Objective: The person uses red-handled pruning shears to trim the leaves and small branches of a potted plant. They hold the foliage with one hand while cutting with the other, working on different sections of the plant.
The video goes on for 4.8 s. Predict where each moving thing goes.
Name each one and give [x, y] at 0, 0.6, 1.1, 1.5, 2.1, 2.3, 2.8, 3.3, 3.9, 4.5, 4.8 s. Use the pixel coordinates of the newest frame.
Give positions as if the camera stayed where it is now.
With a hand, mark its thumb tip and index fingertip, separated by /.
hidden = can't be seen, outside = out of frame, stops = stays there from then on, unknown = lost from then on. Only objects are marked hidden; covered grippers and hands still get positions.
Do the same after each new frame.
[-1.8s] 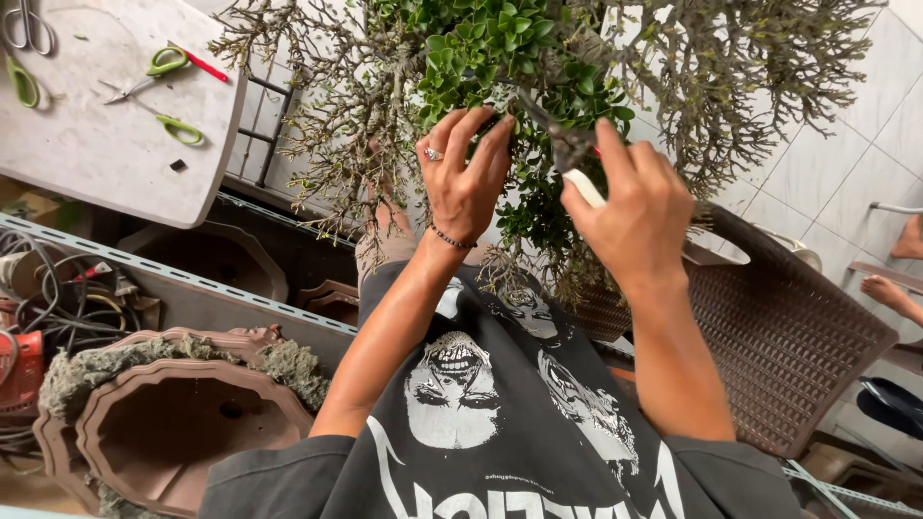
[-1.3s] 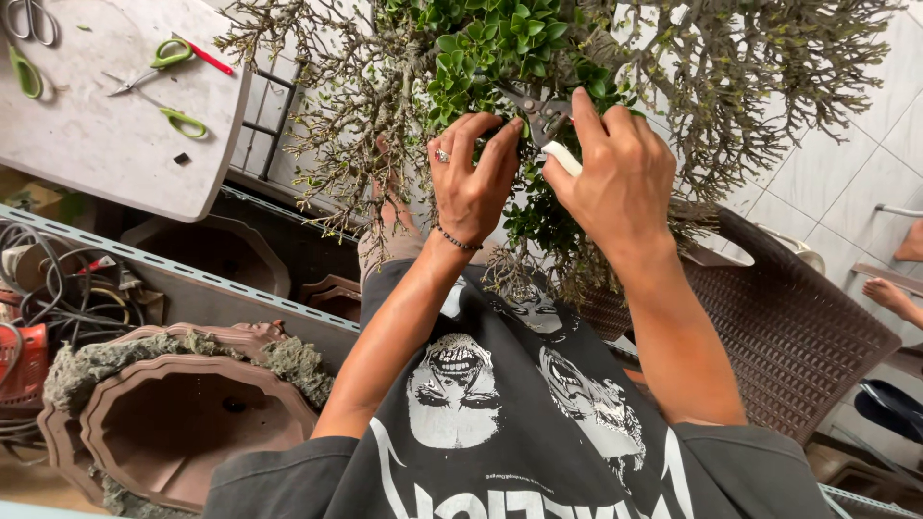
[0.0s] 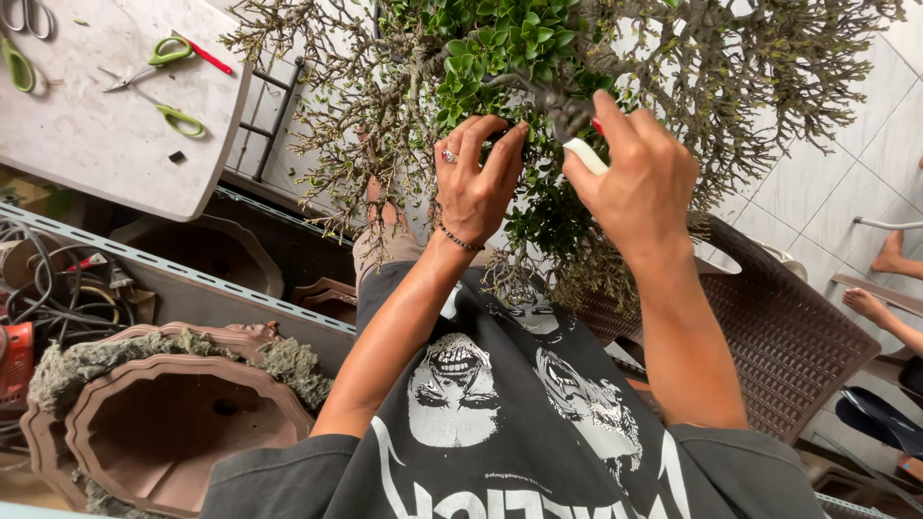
pruning shears with red and white handles: [570, 118] [606, 189] [582, 167] [575, 166] [588, 174] [570, 156] [563, 151] [611, 175] [620, 229] [606, 211] [607, 226]
left hand: [519, 135]/[521, 125] [532, 147]/[528, 120] [518, 147]/[526, 136] [514, 148]/[522, 137] [510, 147]/[518, 136] [510, 147]/[520, 140] [506, 146]/[513, 142] [516, 151]/[519, 137] [540, 192]/[550, 179] [547, 190]/[580, 161] [558, 178]/[573, 157]
right hand: [568, 146]/[601, 95] [604, 211]/[636, 175] [585, 189]/[609, 144] [578, 192]/[598, 150] [588, 199]/[615, 158] [573, 184]/[600, 138] [566, 173]/[588, 137] [605, 202]/[637, 169] [604, 243]/[640, 218] [596, 227]/[627, 197] [595, 239]/[598, 219]

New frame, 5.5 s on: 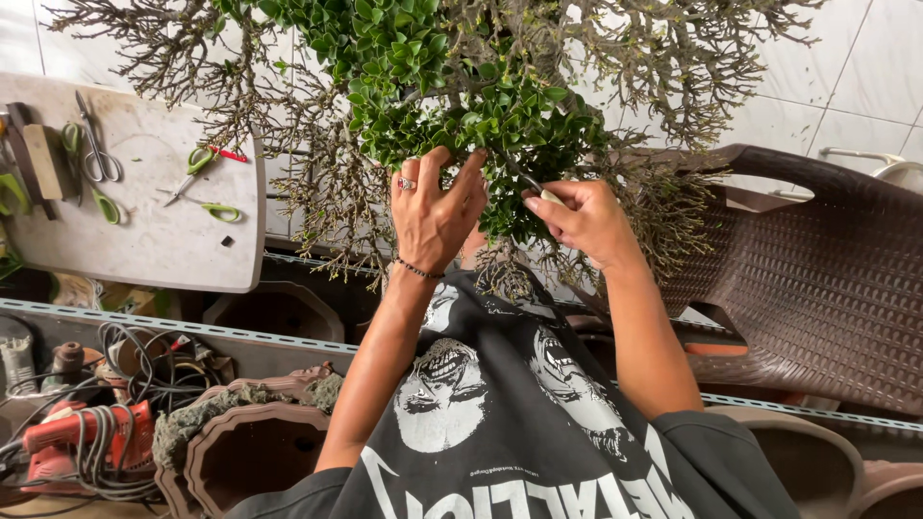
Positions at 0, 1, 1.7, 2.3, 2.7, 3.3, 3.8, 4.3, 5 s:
pruning shears with red and white handles: [539, 189] [516, 201] [537, 212] [538, 203] [552, 208] [568, 218] [559, 197] [533, 176] [546, 180]
left hand: [469, 177]/[480, 154] [468, 178]/[479, 156] [462, 182]/[477, 156] [454, 181]/[469, 155] [458, 150]/[471, 140] [482, 130]/[467, 137] [428, 108]/[421, 107] [443, 154]/[443, 148] [430, 154]/[430, 151]
right hand: [534, 208]/[529, 195] [523, 198]/[503, 226] [523, 226]/[544, 208] [526, 214]/[547, 194] [538, 223]/[563, 196] [555, 232]/[570, 201] [552, 211]/[574, 166] [535, 200]/[553, 151] [548, 205]/[572, 163]

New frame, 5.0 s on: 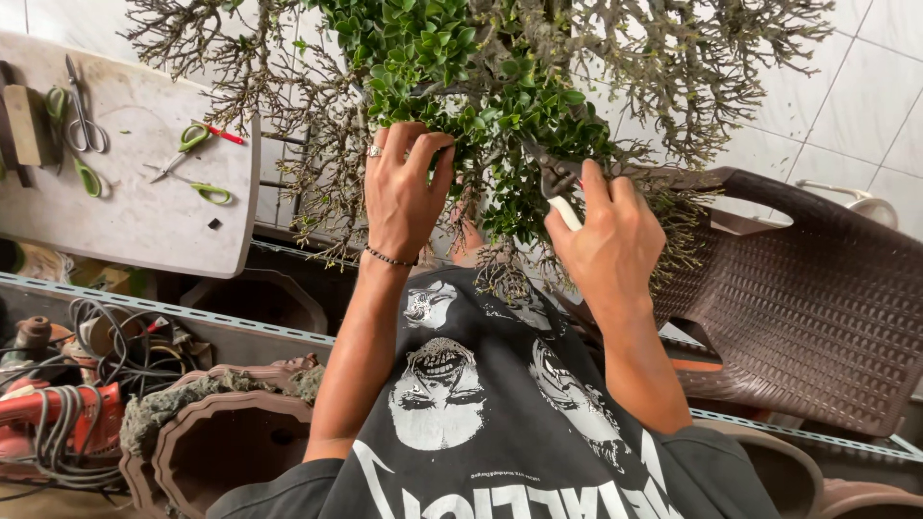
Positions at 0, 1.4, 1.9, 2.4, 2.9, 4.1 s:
pruning shears with red and white handles: [558, 180] [536, 204] [536, 186] [534, 181] [529, 217] [558, 159]
left hand: [447, 145]/[448, 142] [491, 120]/[491, 126] [492, 128]/[489, 126] [485, 122]/[485, 127] [479, 118]/[477, 126] [472, 169]/[505, 132]
right hand: [558, 205]/[586, 166] [547, 204]/[521, 230] [549, 180]/[505, 210] [548, 179]/[509, 210] [539, 218]/[510, 245] [555, 171]/[580, 152]

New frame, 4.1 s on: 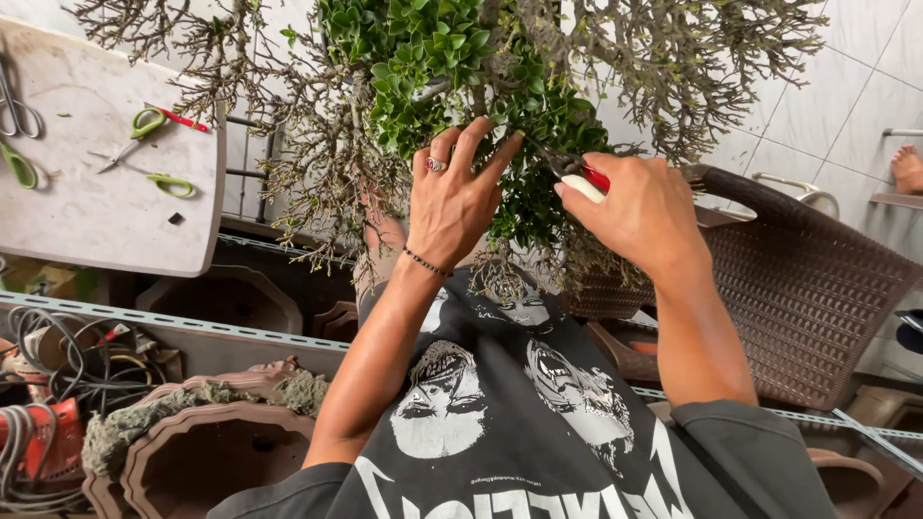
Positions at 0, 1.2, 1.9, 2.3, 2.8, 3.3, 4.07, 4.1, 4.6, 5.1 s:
pruning shears with red and white handles: [570, 169] [592, 154] [574, 145] [577, 135] [584, 129] [595, 121] [631, 169] [635, 174] [658, 241] [611, 238]
left hand: [480, 177]/[517, 141] [480, 173]/[519, 139] [477, 180]/[516, 138] [477, 179]/[516, 136] [476, 180]/[517, 138] [476, 178]/[516, 140] [531, 102]/[532, 111] [531, 99]/[533, 98] [528, 118]/[540, 115] [433, 257]/[418, 251]
right hand: [568, 183]/[590, 161] [589, 181]/[619, 145] [569, 169]/[603, 123] [568, 161]/[610, 113] [577, 150]/[610, 118] [575, 141]/[602, 121] [614, 180]/[608, 178] [620, 188]/[613, 185] [646, 247]/[648, 231] [598, 254]/[617, 232]

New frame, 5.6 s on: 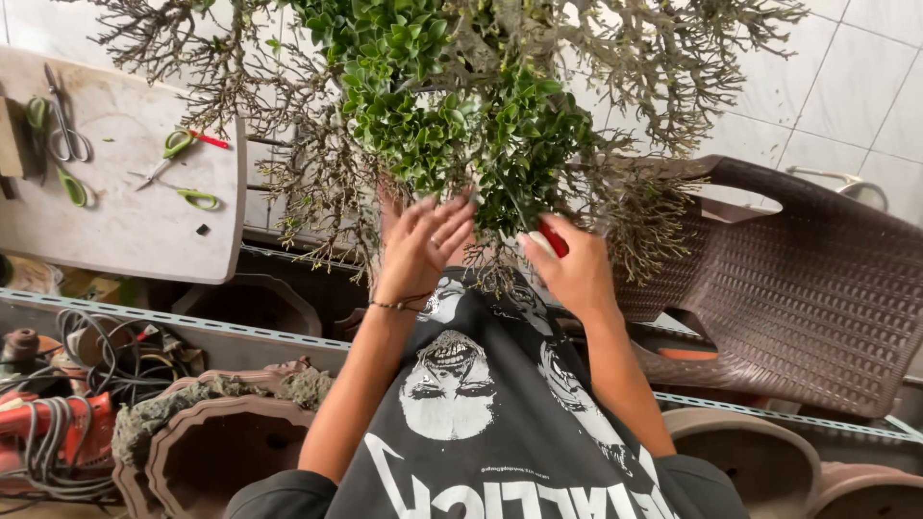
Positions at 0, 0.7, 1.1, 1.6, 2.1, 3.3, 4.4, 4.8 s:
pruning shears with red and white handles: [534, 231] [492, 208] [499, 214] [493, 214] [494, 210] [483, 204] stops
left hand: [441, 213]/[432, 201] [474, 156]/[441, 135] [472, 155]/[451, 146] [468, 153]/[451, 150] [464, 156]/[450, 149] [454, 191]/[442, 181] [372, 177]/[366, 161] [434, 157]/[428, 129]
right hand: [522, 238]/[536, 224] [485, 216]/[481, 227] [486, 221]/[492, 222] [483, 217]/[494, 212] [484, 215]/[488, 215] [480, 213]/[467, 222] [485, 196]/[476, 222] [487, 199]/[476, 227]

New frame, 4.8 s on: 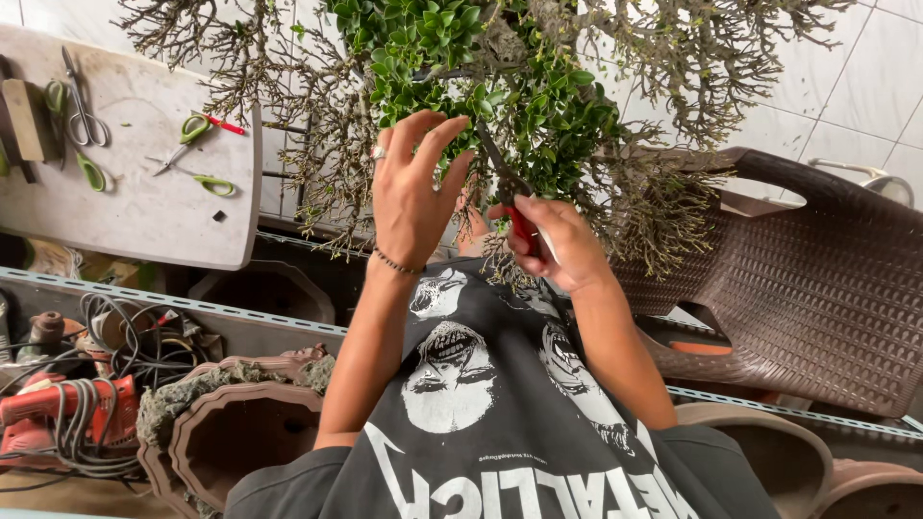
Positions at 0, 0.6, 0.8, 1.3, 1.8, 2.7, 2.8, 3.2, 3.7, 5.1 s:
pruning shears with red and white handles: [512, 190] [512, 184] [511, 179] [498, 186] [504, 194] [500, 172] [502, 180] [553, 176] [546, 155] [546, 152]
left hand: [466, 147]/[462, 119] [453, 135]/[460, 117] [449, 135]/[456, 115] [451, 128]/[457, 110] [445, 129]/[455, 103] [462, 103]/[464, 89] [456, 103]/[459, 90] [465, 120]/[486, 90] [459, 132]/[480, 124] [454, 133]/[479, 124]
right hand: [520, 191]/[506, 219] [536, 181]/[498, 211] [536, 179]/[504, 207] [509, 190]/[486, 227] [511, 197]/[489, 229] [515, 178]/[484, 207] [519, 185]/[486, 209] [548, 197]/[567, 167] [546, 179]/[570, 139] [542, 172]/[558, 143]

